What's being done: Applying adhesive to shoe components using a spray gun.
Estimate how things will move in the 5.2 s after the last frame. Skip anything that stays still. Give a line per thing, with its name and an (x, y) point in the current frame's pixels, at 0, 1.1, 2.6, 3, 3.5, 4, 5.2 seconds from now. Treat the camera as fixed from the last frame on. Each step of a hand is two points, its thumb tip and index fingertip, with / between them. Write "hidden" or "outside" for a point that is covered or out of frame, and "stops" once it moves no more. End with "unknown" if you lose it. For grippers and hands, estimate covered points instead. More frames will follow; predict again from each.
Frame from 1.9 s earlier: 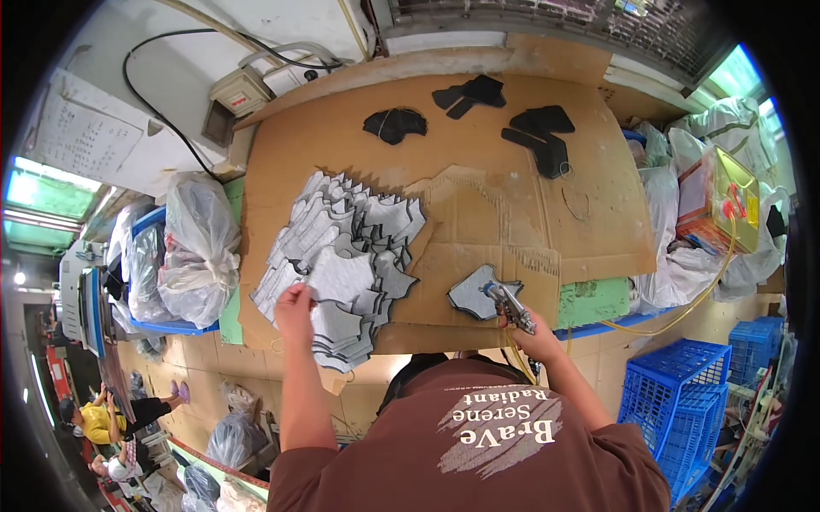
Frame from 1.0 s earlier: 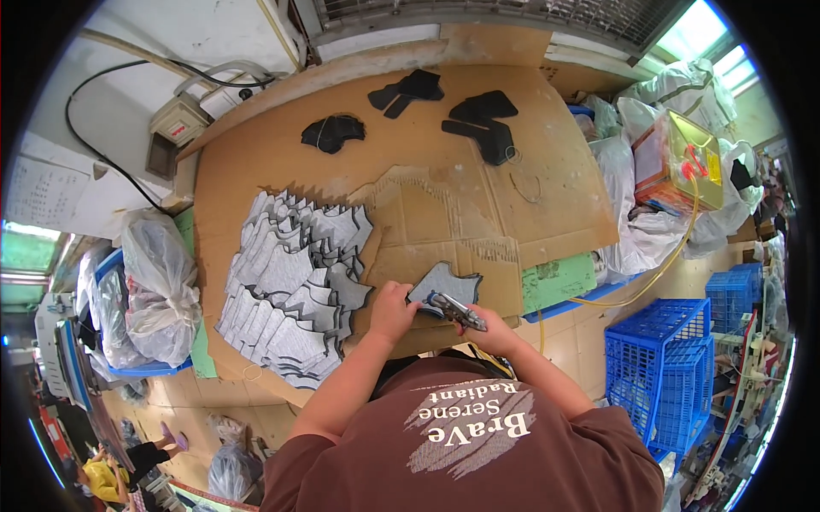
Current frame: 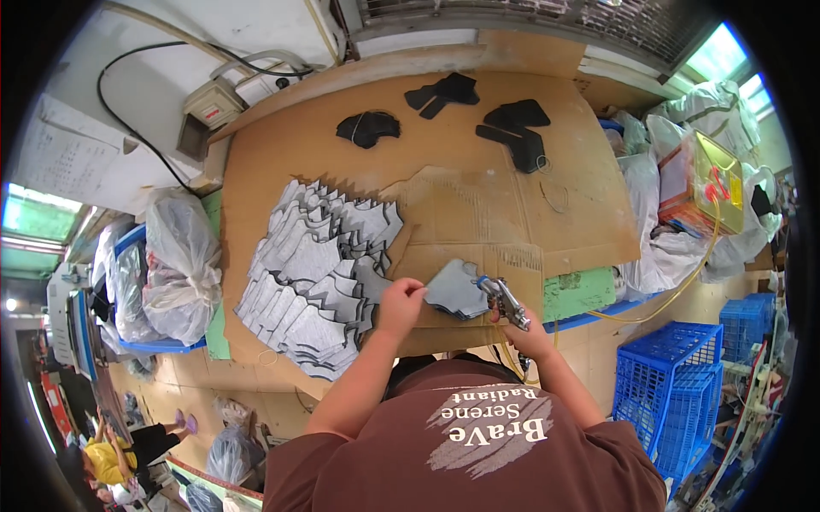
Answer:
metal spray gun: (505, 302) (480, 312) (479, 313) (484, 310) (501, 301) (484, 312) (501, 300)
grey fabric shoe piece: (455, 291) (324, 266) hidden hidden hidden hidden hidden
grey fabric shoe piece: hidden (462, 286) (330, 281) (330, 281) (330, 281) hidden hidden
grey fabric shoe piece: hidden hidden (464, 286) (461, 288) (457, 294) (332, 276) (332, 276)
left hand: (420, 293)/(414, 290) (435, 302)/(432, 289) (438, 304)/(431, 292) (437, 303)/(431, 294) (429, 296)/(424, 292) (325, 304)/(322, 296) (436, 303)/(431, 296)
right hand: (503, 327)/(495, 312) (485, 333)/(478, 325) (483, 335)/(480, 330) (484, 332)/(482, 327) (500, 324)/(494, 315) (489, 334)/(482, 326) (498, 322)/(494, 315)

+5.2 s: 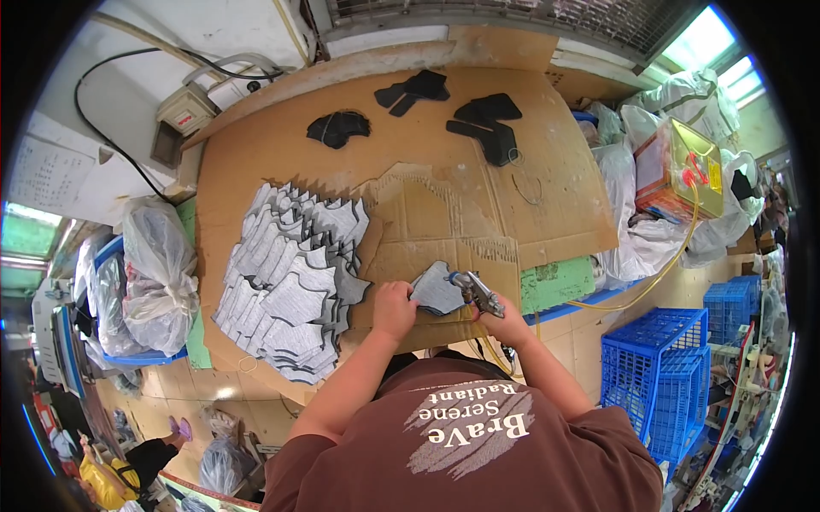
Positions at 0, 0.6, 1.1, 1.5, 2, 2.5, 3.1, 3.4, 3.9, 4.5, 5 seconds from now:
metal spray gun: (479, 294) (470, 299) (471, 302) (460, 306) (452, 306) (476, 293) (466, 298) (463, 302) (449, 312) (476, 296) (463, 306)
grey fabric shoe piece: (437, 289) (293, 319) (297, 310) (295, 313) (295, 313) (295, 313) hidden hidden hidden hidden hidden
grey fabric shoe piece: hidden (434, 287) (434, 287) (434, 287) (434, 287) (435, 289) (280, 296) (281, 293) (281, 293) (281, 293) hidden
grey fabric shoe piece: hidden hidden hidden hidden hidden hidden (435, 288) (435, 288) (435, 288) (435, 291) (333, 288)
left hand: (414, 300)/(409, 294) (260, 331)/(259, 326) (263, 318)/(259, 315) (407, 303)/(401, 294) (414, 304)/(407, 286) (412, 300)/(408, 287) (249, 309)/(247, 302) (300, 298)/(294, 289) (413, 305)/(410, 289) (409, 300)/(409, 288) (298, 303)/(297, 294)
right hand: (478, 316)/(473, 310) (477, 326)/(464, 310) (476, 327)/(466, 315) (465, 328)/(460, 321) (457, 329)/(452, 322) (478, 316)/(471, 307) (470, 323)/(462, 312) (468, 325)/(459, 314) (457, 332)/(451, 326) (474, 316)/(470, 312) (469, 329)/(463, 323)

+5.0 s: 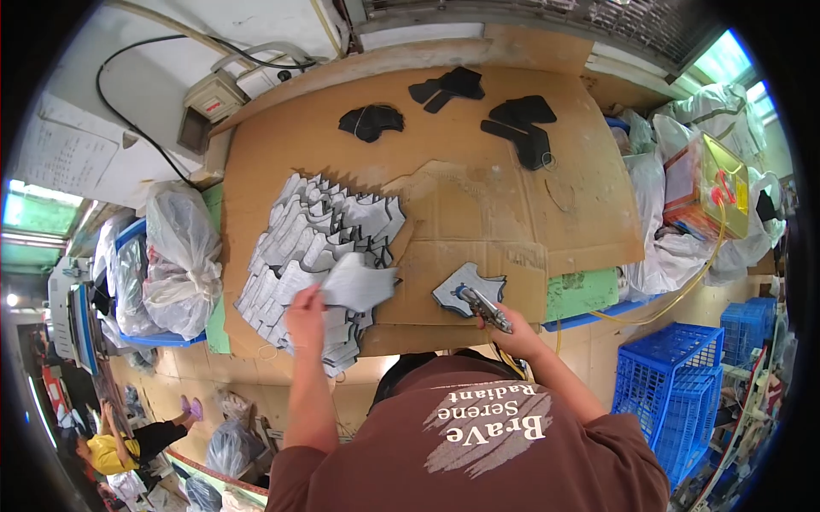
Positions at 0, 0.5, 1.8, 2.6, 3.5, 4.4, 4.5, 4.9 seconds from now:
grey fabric shoe piece: (356, 283) (306, 283) (306, 283) hidden hidden hidden hidden hidden
grey fabric shoe piece: (461, 287) (461, 287) (415, 285) (304, 294) (304, 294) hidden hidden hidden
grey fabric shoe piece: hidden hidden (463, 288) (463, 288) (456, 292) (308, 299) stops
left hand: (320, 297)/(320, 288) (438, 305)/(431, 287) (377, 296)/(376, 295) (441, 304)/(433, 287) (425, 296)/(423, 292) (438, 306)/(433, 293) (438, 305)/(433, 292) (432, 300)/(431, 291)

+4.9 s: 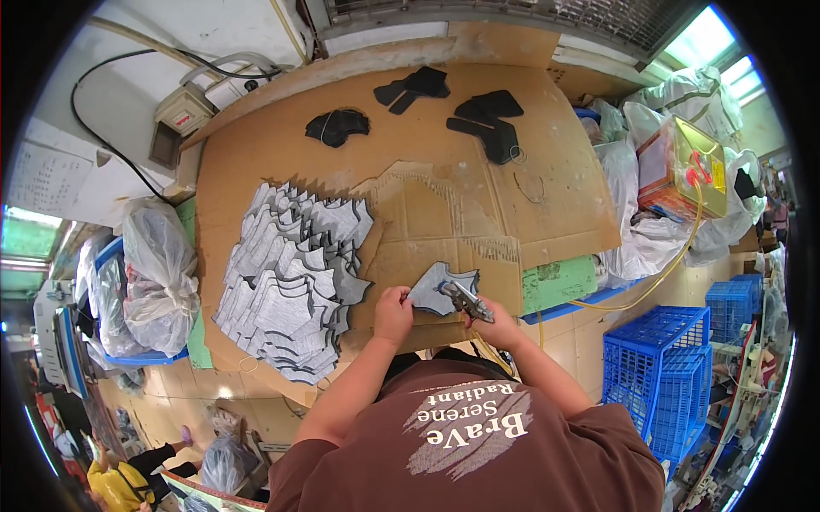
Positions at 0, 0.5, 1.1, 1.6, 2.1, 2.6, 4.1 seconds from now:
metal spray gun: (468, 301) (472, 299) (449, 306) (453, 303) (477, 288) (469, 295) (479, 289)
grey fabric shoe piece: (434, 289) (398, 292) (281, 310) (281, 310) (281, 310) hidden hidden
grey fabric shoe piece: hidden (441, 286) (441, 286) (439, 284) (439, 289) (313, 311) (284, 314)
left hand: (409, 301)/(406, 292) (360, 303)/(360, 296) (412, 312)/(404, 304) (413, 303)/(407, 297) (414, 303)/(408, 295) (281, 325)/(277, 320) (419, 305)/(412, 294)
right hand: (468, 324)/(465, 317) (476, 322)/(471, 316) (456, 327)/(454, 321) (457, 325)/(454, 313) (478, 309)/(470, 301) (475, 320)/(464, 307) (479, 313)/(473, 304)

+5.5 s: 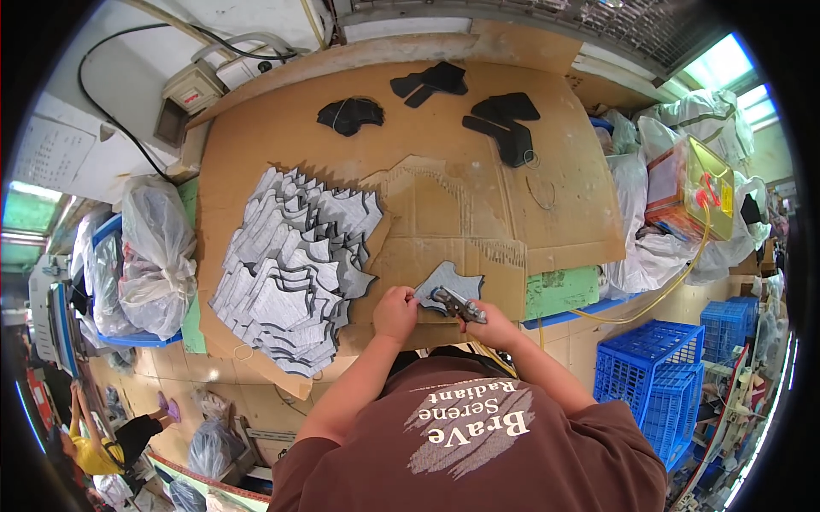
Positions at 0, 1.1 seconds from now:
grey fabric shoe piece: (445, 284) (275, 302)
left hand: (416, 301)/(411, 296) (259, 313)/(256, 306)

